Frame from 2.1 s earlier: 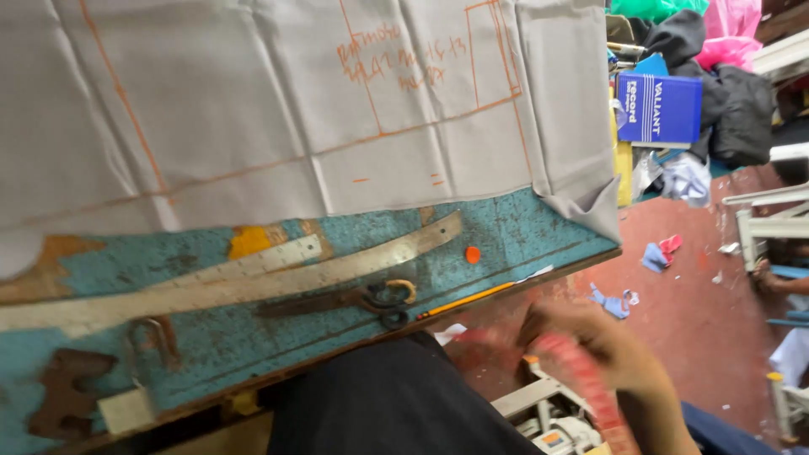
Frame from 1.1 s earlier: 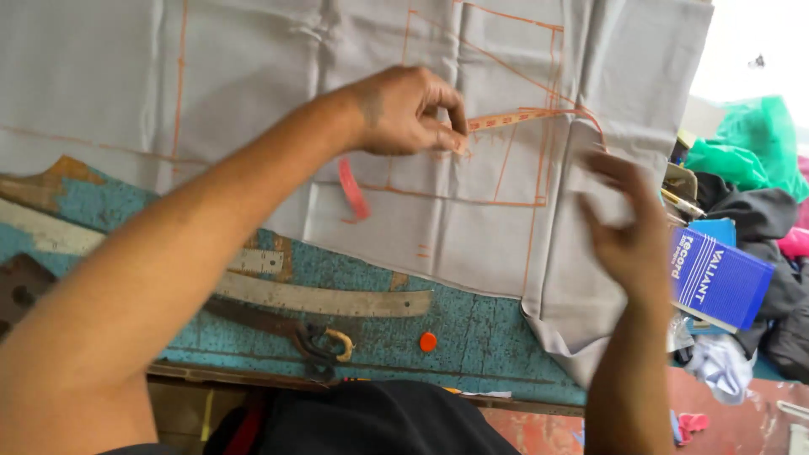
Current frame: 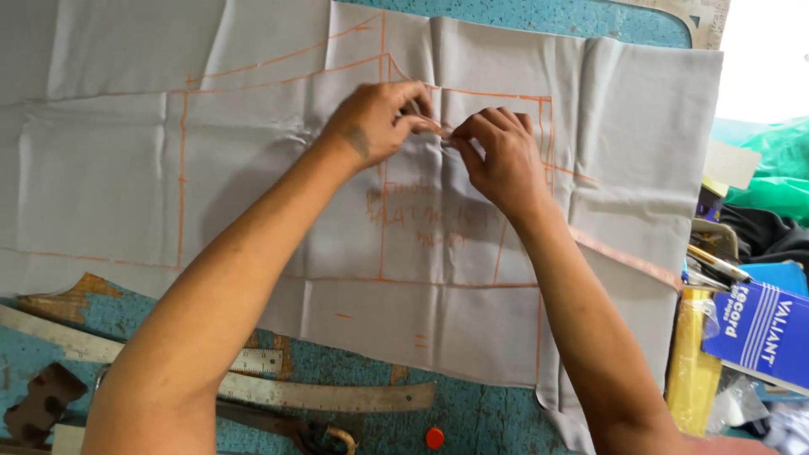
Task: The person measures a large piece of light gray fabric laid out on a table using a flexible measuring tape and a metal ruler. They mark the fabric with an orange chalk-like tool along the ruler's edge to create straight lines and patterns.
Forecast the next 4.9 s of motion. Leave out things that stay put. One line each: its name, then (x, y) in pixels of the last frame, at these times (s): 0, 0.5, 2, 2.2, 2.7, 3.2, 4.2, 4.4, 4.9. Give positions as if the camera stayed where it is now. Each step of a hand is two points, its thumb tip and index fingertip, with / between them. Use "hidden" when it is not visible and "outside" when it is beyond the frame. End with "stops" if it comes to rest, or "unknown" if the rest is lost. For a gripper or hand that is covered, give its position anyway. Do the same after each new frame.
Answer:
pink measuring tape: (442, 130) (423, 114) (460, 94) (461, 92) (491, 100) (522, 97) (489, 85) (418, 96) (406, 125)
left hand: (418, 116)/(424, 116) (373, 79)/(396, 78) (400, 79)/(406, 83) (403, 84)/(408, 80) (461, 93)/(457, 94) (459, 93)/(459, 95) (422, 10)/(438, 1) outside (366, 54)/(383, 45)
right hand: (458, 140)/(461, 137) (455, 131)/(455, 137) (508, 103)/(509, 104) (507, 98)/(507, 103) (527, 106)/(525, 108) (585, 116)/(571, 110) (537, 156)/(527, 151) (458, 166)/(457, 169) (435, 147)/(439, 154)

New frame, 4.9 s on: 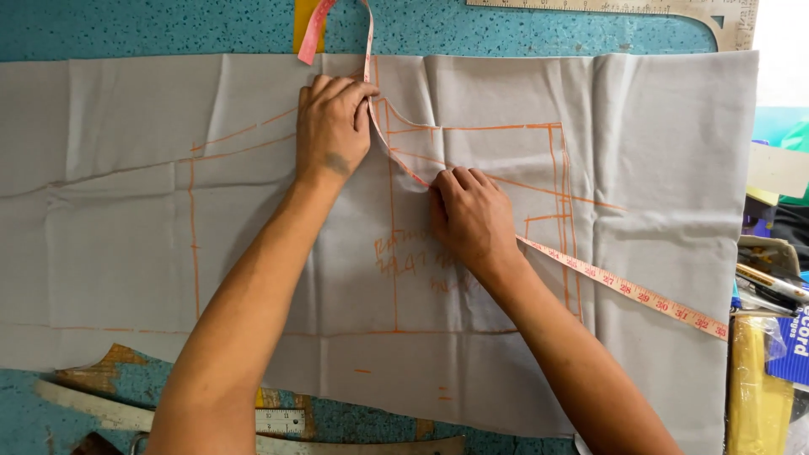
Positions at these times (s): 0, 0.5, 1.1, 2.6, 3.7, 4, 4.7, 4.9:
pink measuring tape: (407, 169) (418, 163) (418, 157) (527, 192) (503, 183) (493, 181) (483, 182) (479, 176)
round orange chalk: hidden hidden hidden outside (567, 332) (588, 291) (633, 205) (497, 430)
left hand: (360, 104)/(376, 92) (368, 97)/(379, 85) (360, 100)/(376, 80) (465, 176)/(453, 169) (585, 254)/(593, 213) (585, 255)/(595, 213) (574, 242)/(592, 214) (566, 209)/(572, 209)
right hand: (439, 189)/(444, 196) (445, 204)/(450, 196) (455, 188)/(457, 189) (631, 220)/(626, 219) outside (593, 294)/(594, 298) (645, 205)/(639, 221) (508, 435)/(509, 436)

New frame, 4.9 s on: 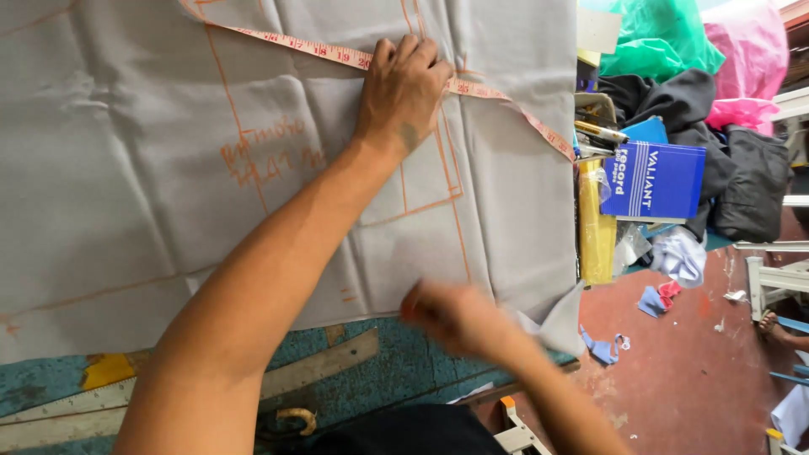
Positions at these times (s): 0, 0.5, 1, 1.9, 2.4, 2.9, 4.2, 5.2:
pink measuring tape: (341, 54) (494, 233) (491, 254) (434, 145) (438, 151) (438, 158) (440, 153) (444, 175)
round orange chalk: (407, 308) (395, 356) stops
left hand: (436, 82)/(441, 81) (490, 255)/(486, 221) (491, 260)/(496, 254) (407, 26)/(404, 10) (409, 40)/(408, 7) (411, 36)/(389, 44) unknown
right hand: (417, 309)/(418, 309) (523, 243)/(517, 224) (505, 276)/(508, 251) (463, 238)/(450, 232) (470, 234)/(457, 214) (467, 236)/(454, 213) stops

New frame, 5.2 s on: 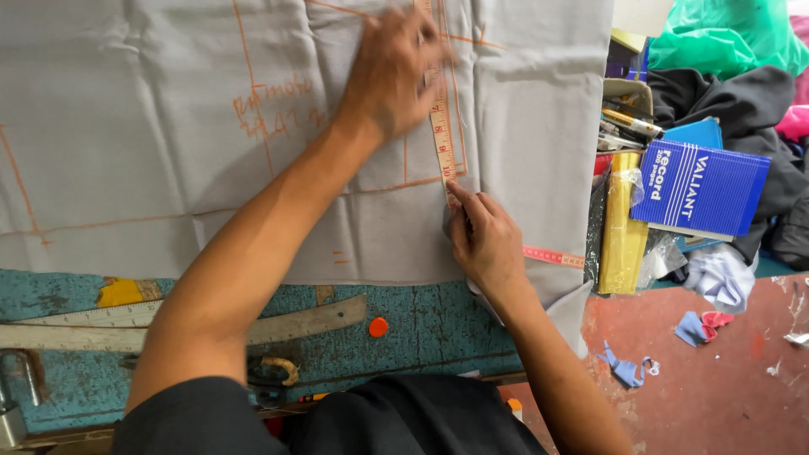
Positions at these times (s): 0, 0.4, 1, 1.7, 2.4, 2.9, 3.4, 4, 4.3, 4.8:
pink measuring tape: (444, 149) (448, 172) (456, 155) (466, 163) (463, 161) (461, 176) (456, 178) (453, 188) stops
round orange chalk: (378, 327) (378, 327) (378, 327) (378, 327) (378, 327) (378, 327) (378, 327) (430, 303) (456, 236) (475, 234)
left hand: (437, 79)/(448, 59) (440, 145)/(442, 152) (438, 15)/(465, 23) (460, 12)/(470, 6) (468, 24)/(456, 11) (471, 87)/(465, 82) (467, 243)/(459, 217) (456, 263)/(460, 215) stops
right hand: (460, 210)/(450, 185) (460, 212)/(451, 183) (451, 290)/(455, 256) (456, 290)/(462, 257) (455, 289)/(461, 252) (450, 285)/(455, 251) (426, 311)/(427, 282) (431, 309)/(428, 306) (469, 240)/(461, 239) (484, 242)/(473, 243)

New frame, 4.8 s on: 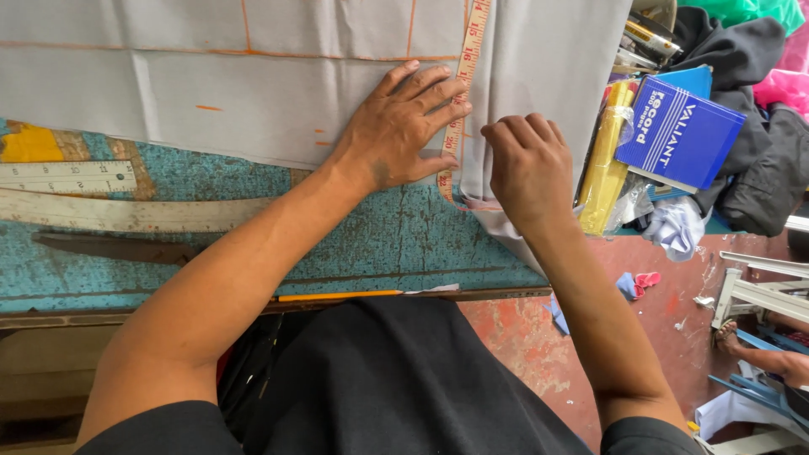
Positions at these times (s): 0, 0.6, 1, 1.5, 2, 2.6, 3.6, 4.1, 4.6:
pink measuring tape: (466, 66) (468, 68) (467, 65) (465, 75) (456, 122) (451, 130) (632, 128) (688, 127) hidden
round orange chalk: (484, 130) (457, 140) (481, 157) (451, 160) (469, 172) (443, 175) (634, 163) (688, 159) hidden
left hand: (455, 164)/(469, 106) (454, 170)/(469, 106) (453, 180)/(469, 103) (452, 183)/(469, 102) (449, 190)/(468, 103) (445, 189)/(467, 103) unknown
right hand: (494, 139)/(482, 139) (468, 143)/(460, 143) (494, 155)/(484, 161) (462, 162)/(456, 162) (480, 170)/(472, 174) (459, 175)/(449, 176) unknown

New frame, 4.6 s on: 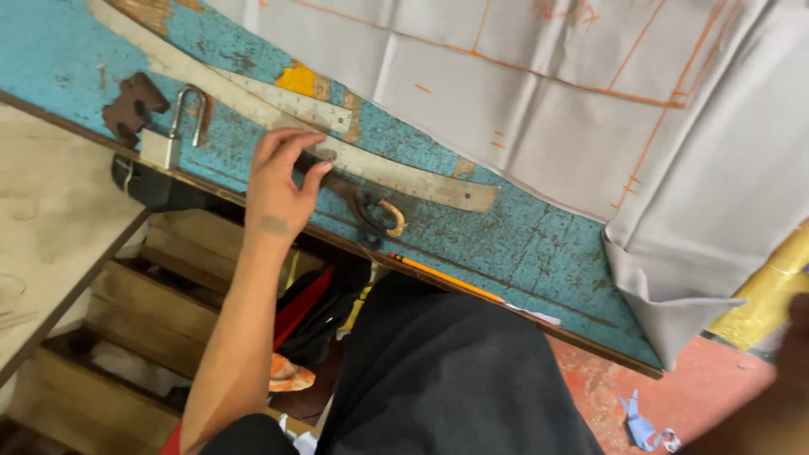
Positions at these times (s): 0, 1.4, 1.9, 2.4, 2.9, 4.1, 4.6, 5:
round orange chalk: hidden (398, 209) (473, 174) (496, 161) (484, 147) (489, 144) (478, 134) (579, 196)
curved metal ruler: (259, 110) (412, 55) (412, 50) (411, 66) (412, 72) (416, 81) stops
left hand: (326, 167)/(319, 142) (393, 35)/(428, 30) (487, 104)/(550, 124) (467, 120)/(532, 143) (462, 123)/(530, 148) (457, 120)/(529, 145) (457, 117)/(529, 142) (452, 117)/(525, 143)

